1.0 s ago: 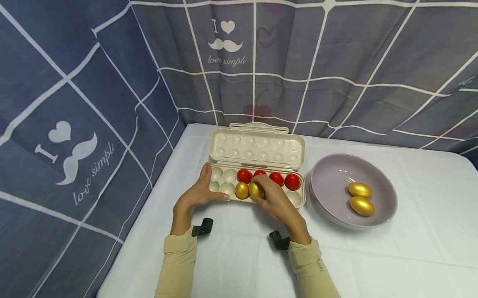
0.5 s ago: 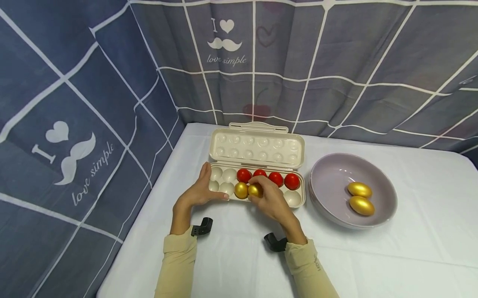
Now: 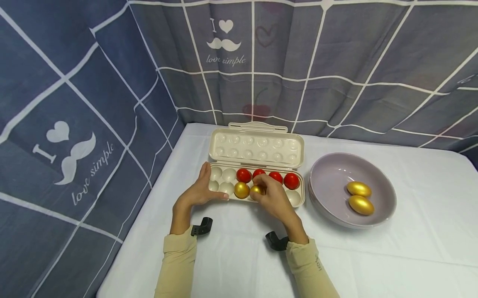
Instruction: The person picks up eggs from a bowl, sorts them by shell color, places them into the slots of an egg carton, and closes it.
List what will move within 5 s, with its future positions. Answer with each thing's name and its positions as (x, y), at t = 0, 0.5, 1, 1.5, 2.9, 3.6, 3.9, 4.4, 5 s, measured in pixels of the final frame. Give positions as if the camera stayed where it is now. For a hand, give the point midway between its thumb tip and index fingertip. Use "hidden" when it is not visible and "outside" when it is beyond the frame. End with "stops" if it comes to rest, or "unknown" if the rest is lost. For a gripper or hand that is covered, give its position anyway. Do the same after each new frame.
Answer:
gold egg: (361, 205) (361, 205) (361, 205) (361, 205) (361, 205) (361, 205) (361, 205) (353, 208) (342, 203)
right hand: (250, 190) (251, 191) (258, 186) (269, 182) (327, 177) (349, 184) (353, 188) (347, 194) (338, 194)

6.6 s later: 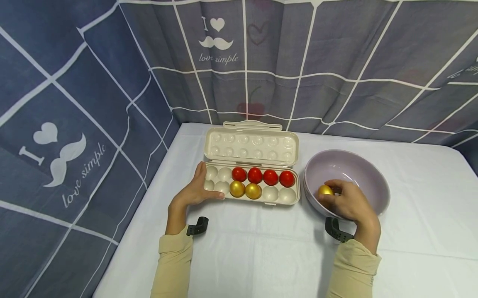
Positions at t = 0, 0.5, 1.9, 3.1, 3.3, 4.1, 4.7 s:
gold egg: (326, 194) (327, 182) (295, 177) (274, 189) (272, 190) stops
right hand: (321, 193) (323, 181) (292, 178) (270, 192) (270, 192) (270, 194) (272, 184)

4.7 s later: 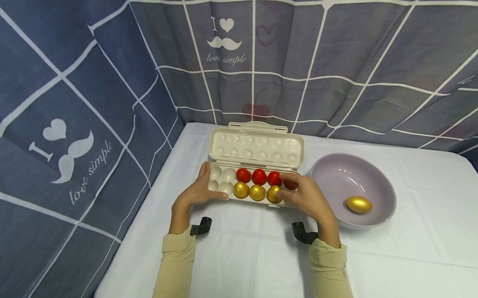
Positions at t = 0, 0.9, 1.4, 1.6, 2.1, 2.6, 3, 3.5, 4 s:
gold egg: (359, 204) (359, 204) hidden hidden hidden hidden (353, 203) (340, 200) (328, 195)
right hand: (277, 186) (303, 178) (321, 179) (330, 181) (342, 187) (349, 188) (350, 190) (338, 196) (322, 194)

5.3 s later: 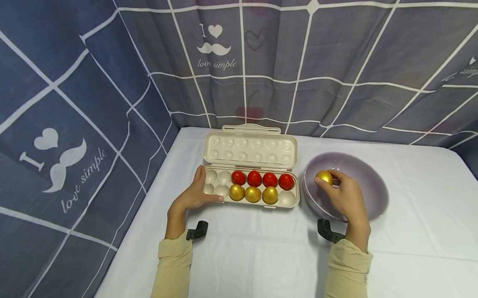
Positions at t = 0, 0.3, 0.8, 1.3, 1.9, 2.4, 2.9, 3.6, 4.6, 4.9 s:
gold egg: (324, 180) (323, 177) (311, 175) (305, 178) (286, 183) (284, 192) (284, 195) stops
right hand: (320, 177) (320, 174) (308, 175) (301, 177) (284, 184) (280, 192) (284, 193) (280, 198) (283, 179) (291, 163)

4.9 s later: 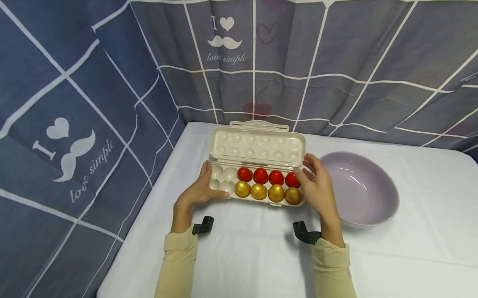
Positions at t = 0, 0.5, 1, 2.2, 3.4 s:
cream egg carton with lid: (258, 165) (258, 165) (256, 165) (250, 176) (255, 185)
left hand: (216, 179) (216, 178) (216, 179) (202, 169) (228, 191)
right hand: (300, 162) (301, 142) (291, 136) (288, 174) (274, 196)

